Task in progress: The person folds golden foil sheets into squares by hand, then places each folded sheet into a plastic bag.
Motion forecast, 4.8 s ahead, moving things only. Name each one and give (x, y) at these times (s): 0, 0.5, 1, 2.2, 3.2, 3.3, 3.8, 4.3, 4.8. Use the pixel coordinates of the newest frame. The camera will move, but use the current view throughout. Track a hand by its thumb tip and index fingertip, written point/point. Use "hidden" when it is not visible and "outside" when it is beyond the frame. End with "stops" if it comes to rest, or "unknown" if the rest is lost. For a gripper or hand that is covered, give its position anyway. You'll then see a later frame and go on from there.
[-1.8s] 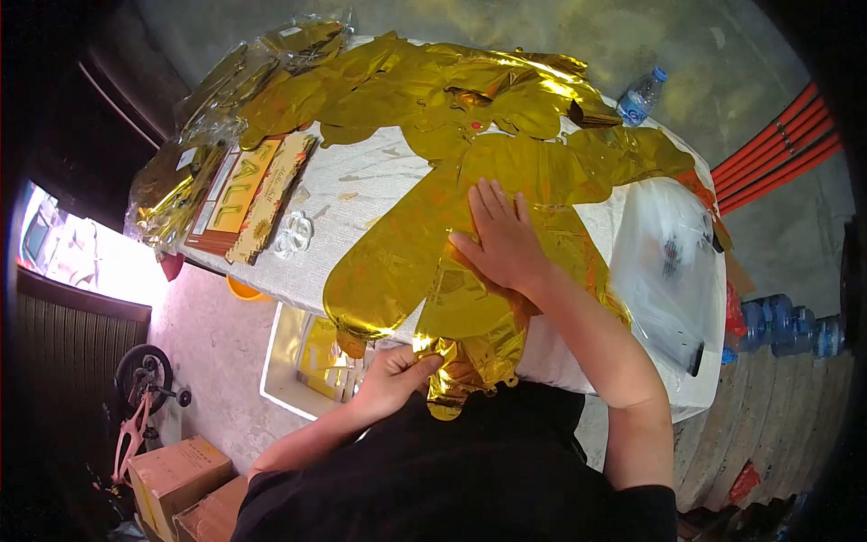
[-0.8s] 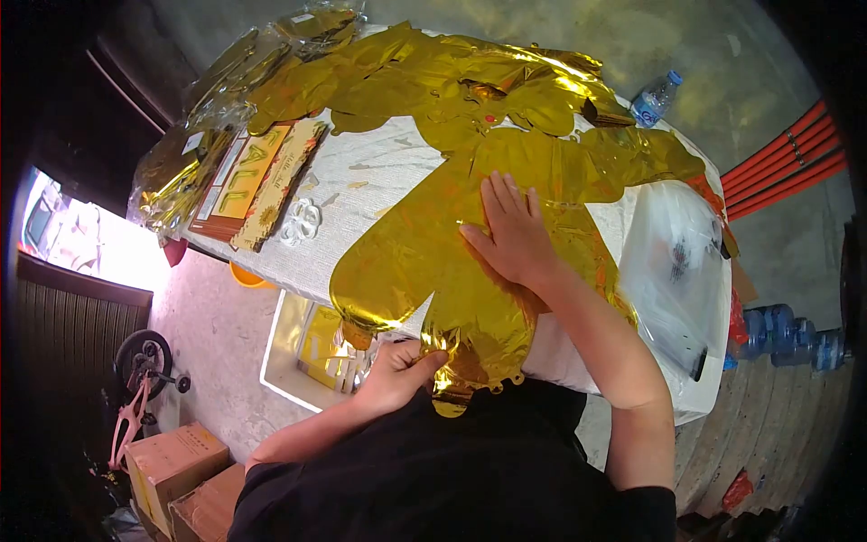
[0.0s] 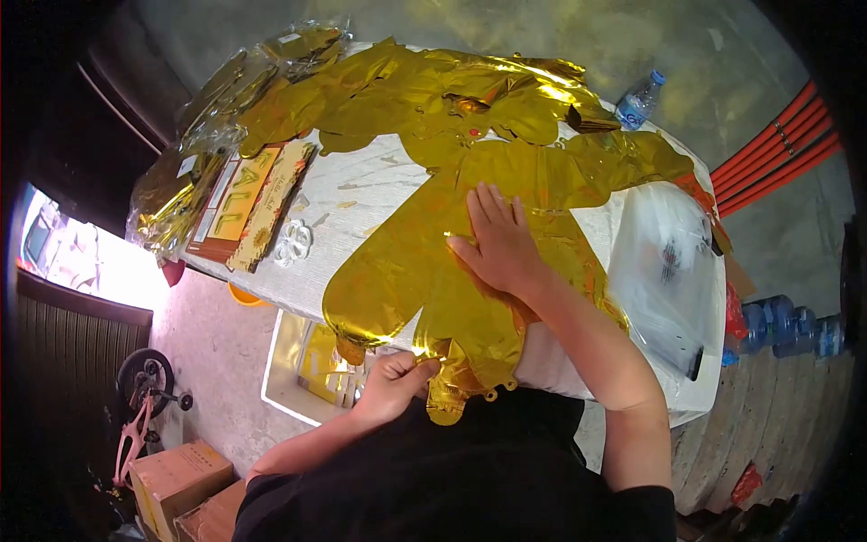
golden foil balloon sheet: (471, 259) (476, 256) (490, 248) (513, 256) (516, 251) stops
left hand: (434, 360)/(432, 383) (419, 367)/(415, 364) (510, 178)/(516, 175) (519, 192)/(523, 174) (518, 189)/(534, 177) stops
right hand: (453, 242)/(476, 192) (453, 241)/(477, 192) (453, 244)/(476, 195) (634, 399)/(639, 396) (615, 350)/(627, 354) (619, 350)/(631, 352) (622, 348)/(634, 350) (620, 345)/(624, 343) (645, 298)/(645, 292)

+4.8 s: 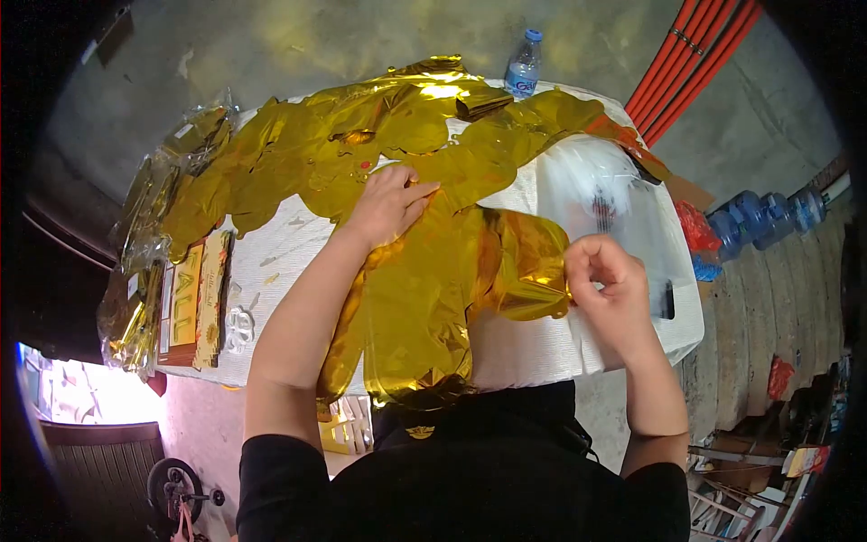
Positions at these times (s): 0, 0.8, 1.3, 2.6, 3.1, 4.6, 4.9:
golden foil balloon sheet: (431, 267) (415, 271) (406, 269) (405, 281) (400, 277) (397, 280) (385, 274)
left hand: (420, 205)/(433, 185) (421, 204)/(426, 190) (408, 211)/(409, 202) (412, 207)/(399, 214) (414, 209)/(402, 215) (409, 203)/(404, 201) (345, 167)/(353, 153)
right hand: (569, 269)/(567, 264) (460, 225)/(460, 218) (399, 184)/(408, 142) (410, 282)/(420, 227) (415, 282)/(424, 226) (407, 297)/(412, 239) (407, 297)/(412, 240)

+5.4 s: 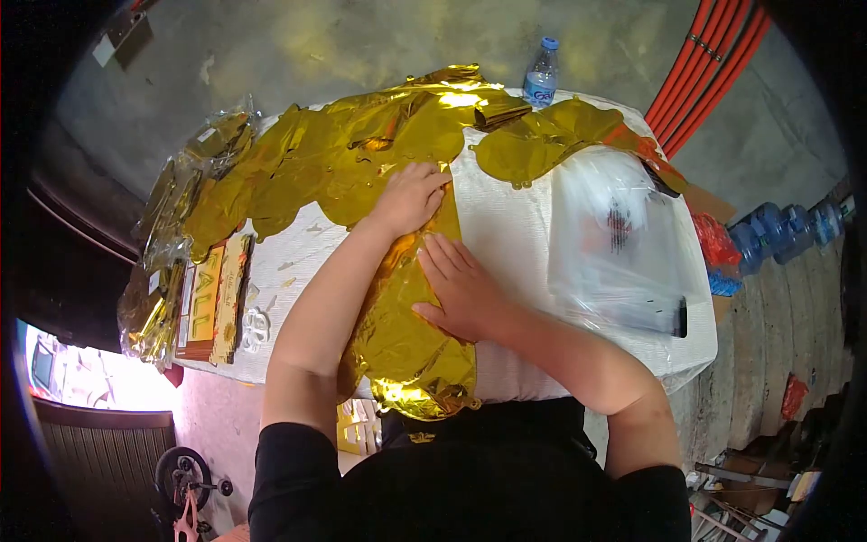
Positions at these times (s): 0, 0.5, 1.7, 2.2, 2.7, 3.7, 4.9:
golden foil balloon sheet: (409, 282) (415, 278) (388, 311) (419, 296) (416, 296) hidden hidden
left hand: (439, 194)/(447, 179) (442, 183)/(449, 164) (314, 356)/(308, 355) (445, 365)/(445, 337) (382, 321)/(381, 285) unknown
right hand: (418, 306)/(425, 249) (418, 306)/(426, 250) (415, 320)/(424, 247) (434, 320)/(427, 249) (434, 292)/(423, 246) (524, 317)/(515, 338) (527, 317)/(521, 292)

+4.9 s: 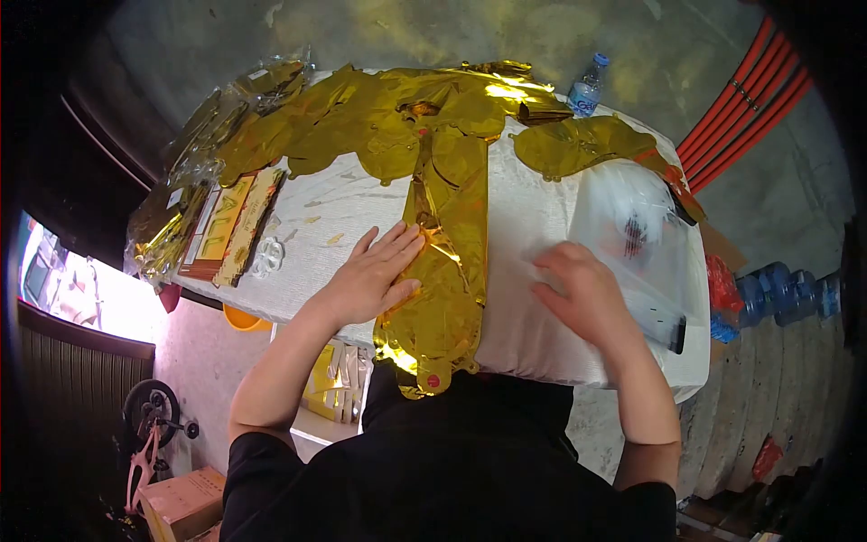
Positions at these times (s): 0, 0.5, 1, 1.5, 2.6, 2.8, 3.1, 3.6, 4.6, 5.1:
golden foil balloon sheet: hidden (441, 251) (439, 251) (437, 250) (435, 256) (434, 256) (434, 256) (433, 257) (439, 275) (443, 275)
right hand: (539, 291)/(538, 266) (448, 253)/(452, 216) (445, 261)/(452, 221) (444, 266)/(450, 219) (447, 268)/(440, 226) (447, 268)/(440, 226) (447, 269)/(440, 226) (447, 270)/(441, 226) (452, 306)/(442, 259) (513, 298)/(485, 261)

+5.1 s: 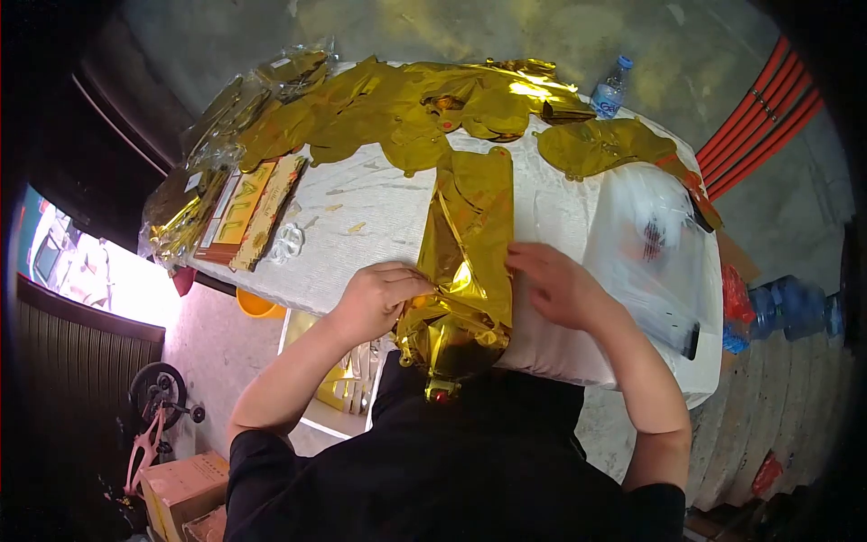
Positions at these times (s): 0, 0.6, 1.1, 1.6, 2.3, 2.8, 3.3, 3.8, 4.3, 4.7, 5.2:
golden foil balloon sheet: (465, 268) (466, 268) (474, 240) (470, 216) stops
left hand: (412, 299)/(428, 287) (412, 299)/(432, 290) (435, 261)/(435, 265) (446, 240)/(435, 244) (421, 237)/(424, 209) (440, 279)/(458, 247) (441, 279)/(458, 248) (440, 274)/(456, 243) (429, 229)/(434, 199) (425, 288)/(441, 254) (446, 202)/(433, 195)
right hand: (532, 295)/(507, 256) (488, 322)/(468, 297) (502, 268)/(497, 261) (503, 237)/(513, 253) (508, 235)/(515, 249) (517, 231)/(524, 242) (479, 269)/(486, 221) (478, 272)/(494, 221) unknown

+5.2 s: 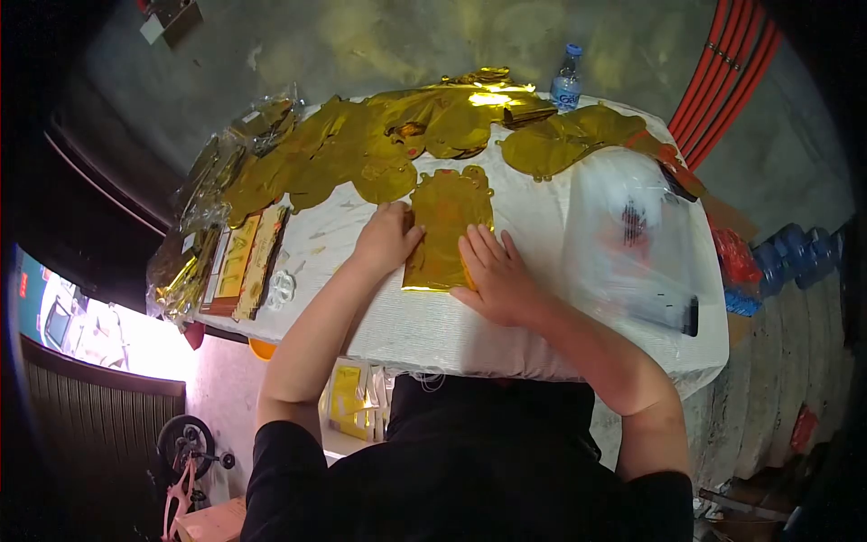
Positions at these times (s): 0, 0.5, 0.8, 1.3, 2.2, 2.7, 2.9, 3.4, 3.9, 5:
golden foil balloon sheet: (448, 233) (450, 231) (449, 231) (446, 250) (448, 285) (450, 300) (450, 300) (444, 300) stops
left hand: (418, 228)/(405, 223) (423, 221)/(413, 221) (419, 210)/(411, 211) (404, 229)/(394, 234) (401, 267)/(395, 261) (398, 302)/(417, 277) (419, 337)/(433, 303) (422, 338)/(433, 305) (421, 345)/(433, 305) (434, 322)/(438, 271)
right hand: (456, 292)/(466, 239) (455, 292)/(466, 239) (455, 291)/(467, 240) (488, 234)/(494, 209) (479, 253)/(483, 242) (482, 280)/(479, 275) (481, 279)/(479, 275) (465, 278)/(455, 253) (450, 308)/(446, 257) (448, 311)/(447, 259)

